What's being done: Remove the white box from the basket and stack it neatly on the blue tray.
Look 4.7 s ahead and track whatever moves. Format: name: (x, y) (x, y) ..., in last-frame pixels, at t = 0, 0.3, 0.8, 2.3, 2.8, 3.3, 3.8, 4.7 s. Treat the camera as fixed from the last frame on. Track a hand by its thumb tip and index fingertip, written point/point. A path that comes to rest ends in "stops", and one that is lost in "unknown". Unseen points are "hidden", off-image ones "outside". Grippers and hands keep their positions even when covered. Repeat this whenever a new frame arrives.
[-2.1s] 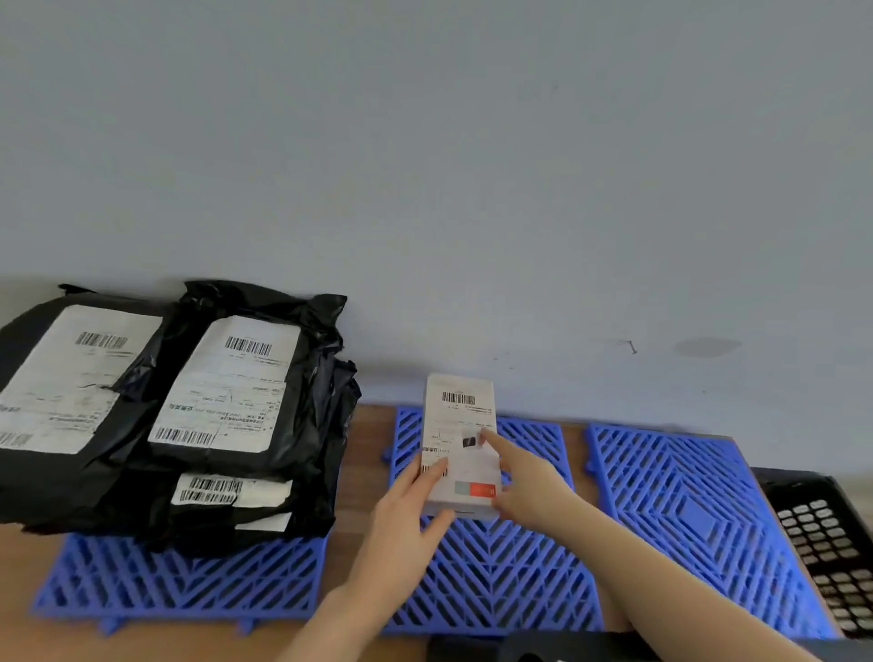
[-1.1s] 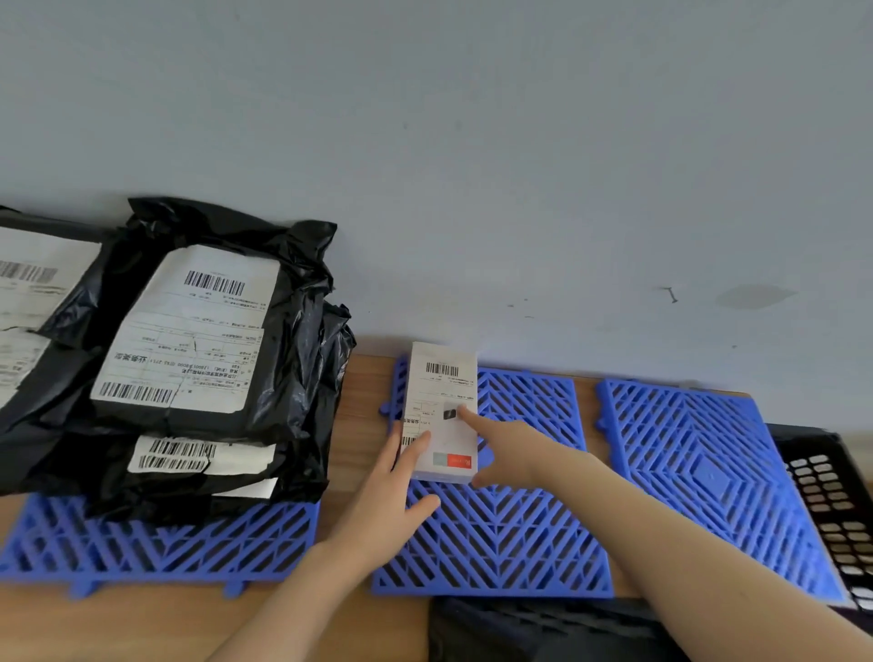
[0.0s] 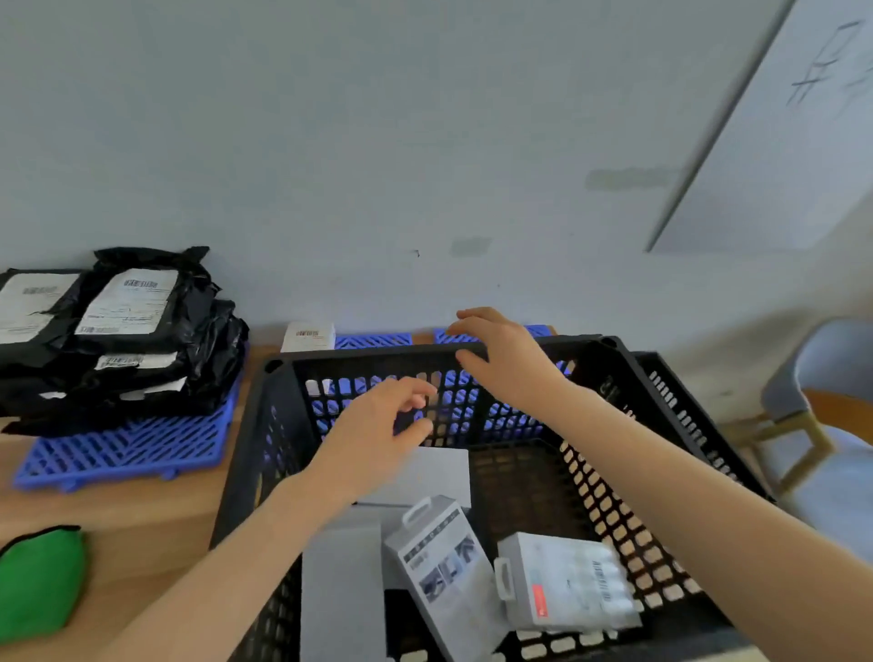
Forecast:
white box with printed photos: (447, 577) (447, 577) (450, 586) (330, 279) (312, 332) (317, 354) (319, 358) (300, 343)
left hand: (427, 418)/(437, 389) (460, 530)/(445, 467) (439, 560)/(444, 503) (302, 318)/(280, 248) (286, 355)/(267, 309) (290, 371)/(281, 337) (295, 377)/(279, 337) (260, 341)/(257, 316)
right hand: (459, 349)/(446, 333) (490, 456)/(478, 425) (477, 535)/(465, 489) (336, 257)/(349, 241) (305, 336)/(320, 299) (309, 354)/(327, 323) (312, 361)/(333, 328) (298, 317)/(306, 306)

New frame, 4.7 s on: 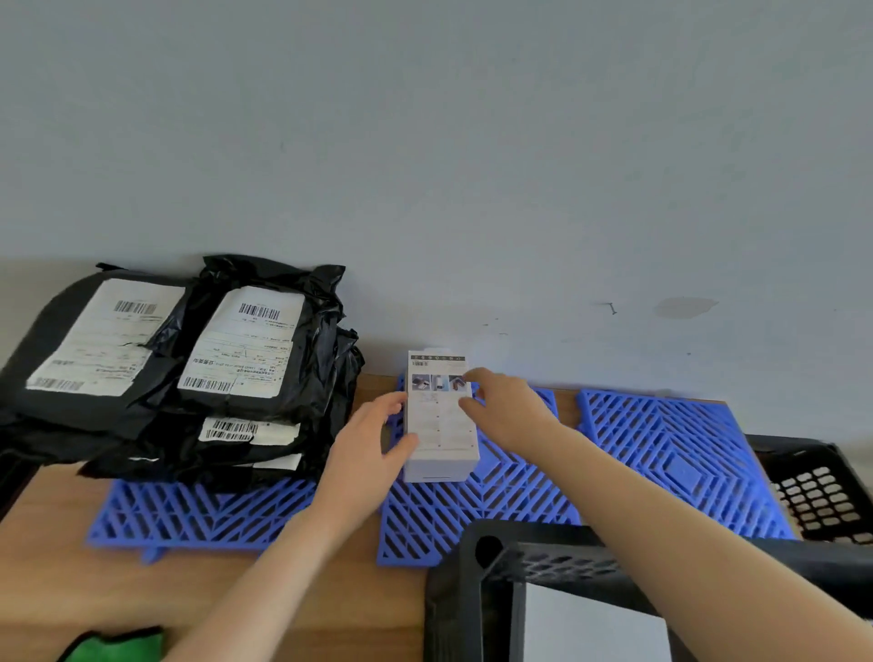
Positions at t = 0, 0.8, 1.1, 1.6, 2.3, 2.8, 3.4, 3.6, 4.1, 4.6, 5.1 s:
white box with printed photos: (441, 410) (453, 395) stops
white box with barcode label and red mark: outside outside outside outside outside outside (765, 657) (633, 510) (469, 379) (447, 393) (445, 387)
left hand: (414, 431)/(410, 389) outside outside outside outside outside outside outside/(601, 517) (459, 457)/(455, 389) (435, 454)/(430, 400) (430, 447)/(425, 392)
right hand: (462, 395)/(465, 371) outside outside outside outside outside outside (693, 652)/(737, 510) (485, 450)/(499, 374) (464, 452)/(463, 386) (470, 441)/(471, 376)

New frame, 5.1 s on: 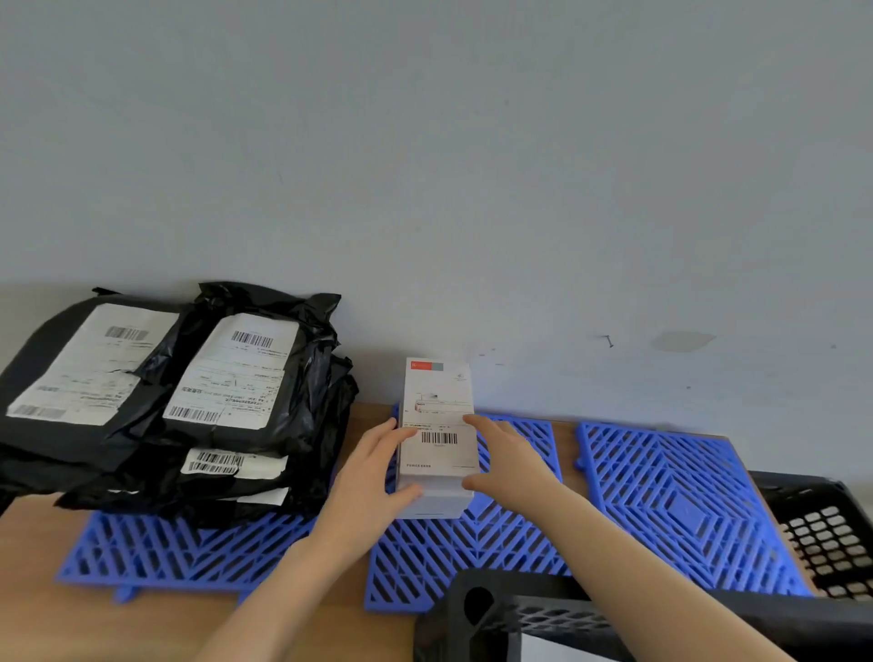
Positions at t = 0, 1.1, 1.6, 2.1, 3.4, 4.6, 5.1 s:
plain white box: (559, 652) (559, 652) outside outside outside (818, 461) (694, 489)
left hand: (420, 482)/(417, 424) outside outside/(537, 645) outside/(574, 650) outside (854, 498)/(831, 404) (711, 515)/(667, 439)
right hand: (463, 476)/(465, 408) outside outside outside outside outside (762, 489)/(754, 455)

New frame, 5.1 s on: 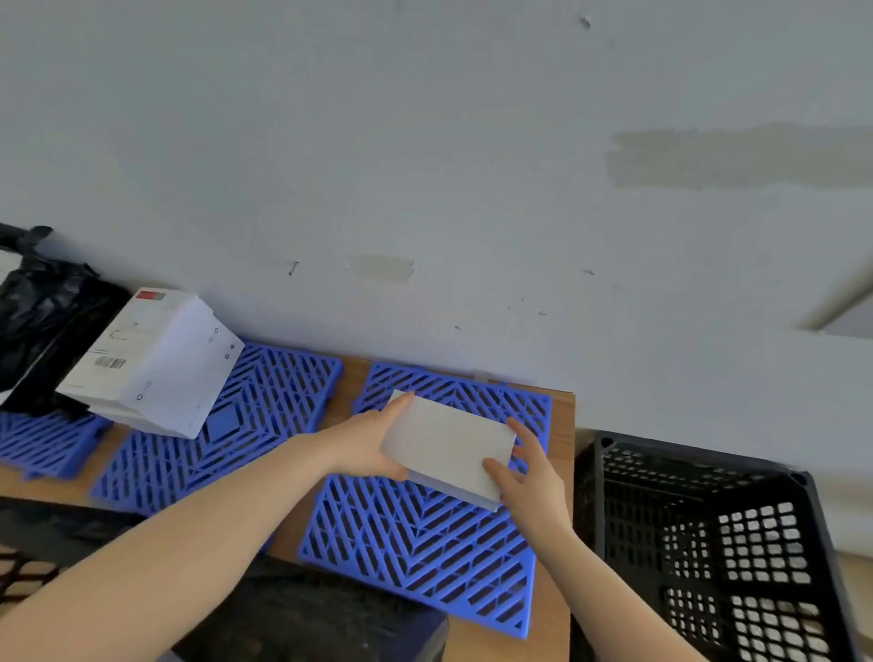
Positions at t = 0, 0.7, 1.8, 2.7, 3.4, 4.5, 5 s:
plain white box: (447, 448) (433, 455) (417, 481) stops
plain white box: outside outside outside outside outside (366, 426) (439, 435)
left hand: (408, 477)/(412, 388) (396, 487)/(400, 402) outside outside outside (293, 523)/(257, 411) (381, 468)/(399, 385)
right hand: (490, 458)/(509, 416) (469, 463)/(486, 420) outside outside outside (469, 473)/(497, 429) (488, 460)/(511, 447)

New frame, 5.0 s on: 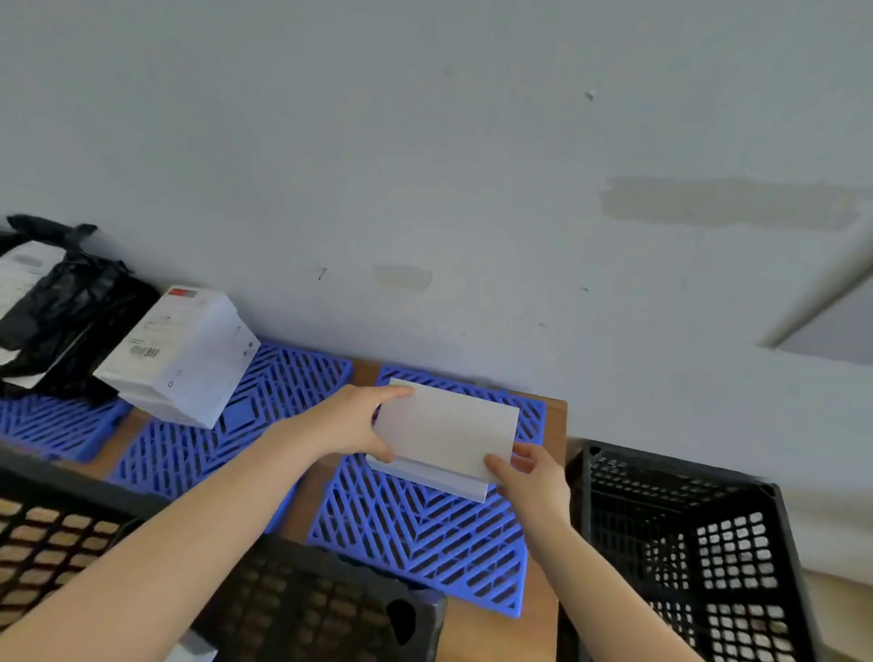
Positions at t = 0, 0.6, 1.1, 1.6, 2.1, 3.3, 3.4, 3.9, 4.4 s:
plain white box: (445, 431) (437, 442) (435, 455) stops
plain white box: (191, 648) (191, 648) (191, 648) (191, 648) (148, 660) outside outside (161, 519) (445, 409)
left hand: (395, 455)/(412, 384) (387, 473)/(402, 396) (251, 397)/(254, 382) outside/(2, 639) outside/(79, 582) outside outside (63, 575)/outside (398, 414)/(391, 347)
right hand: (490, 453)/(510, 444) (482, 456)/(501, 453) (500, 459)/(482, 459) outside/(124, 655) outside/(177, 628) outside/(79, 640) outside/(42, 632) (247, 560)/(328, 497) (505, 411)/(528, 394)

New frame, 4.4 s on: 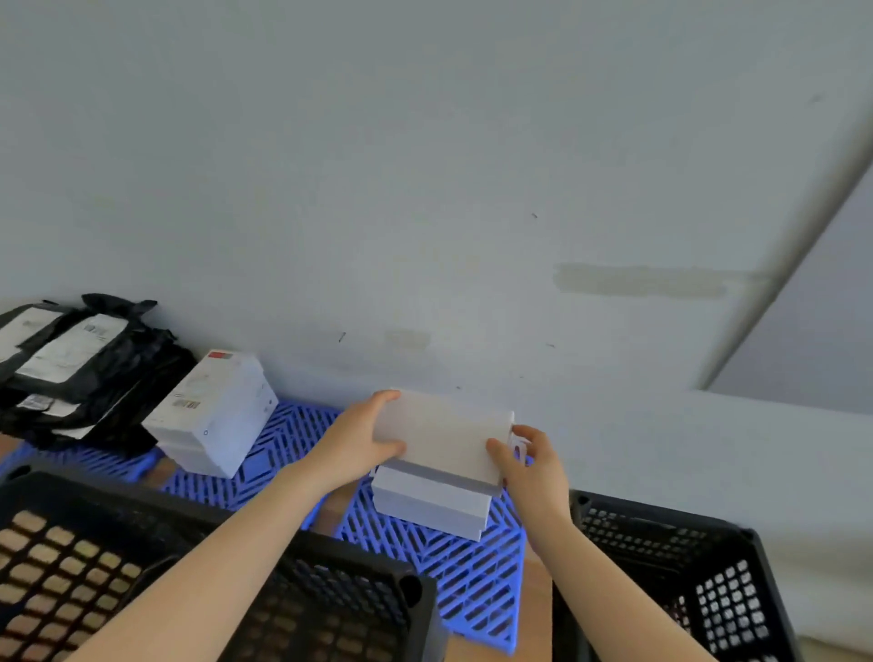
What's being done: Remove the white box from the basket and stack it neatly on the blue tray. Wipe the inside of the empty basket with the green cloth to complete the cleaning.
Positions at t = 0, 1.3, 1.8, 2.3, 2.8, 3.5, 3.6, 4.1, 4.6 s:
plain white box: (443, 440) (428, 457) (428, 457) (428, 457) hidden hidden hidden hidden hidden
left hand: (406, 443)/(400, 389) (358, 424)/(361, 395) outside outside outside outside outside outside outside
right hand: (490, 436)/(509, 426) (489, 445)/(499, 430) (233, 502)/(234, 478) outside outside outside outside outside outside

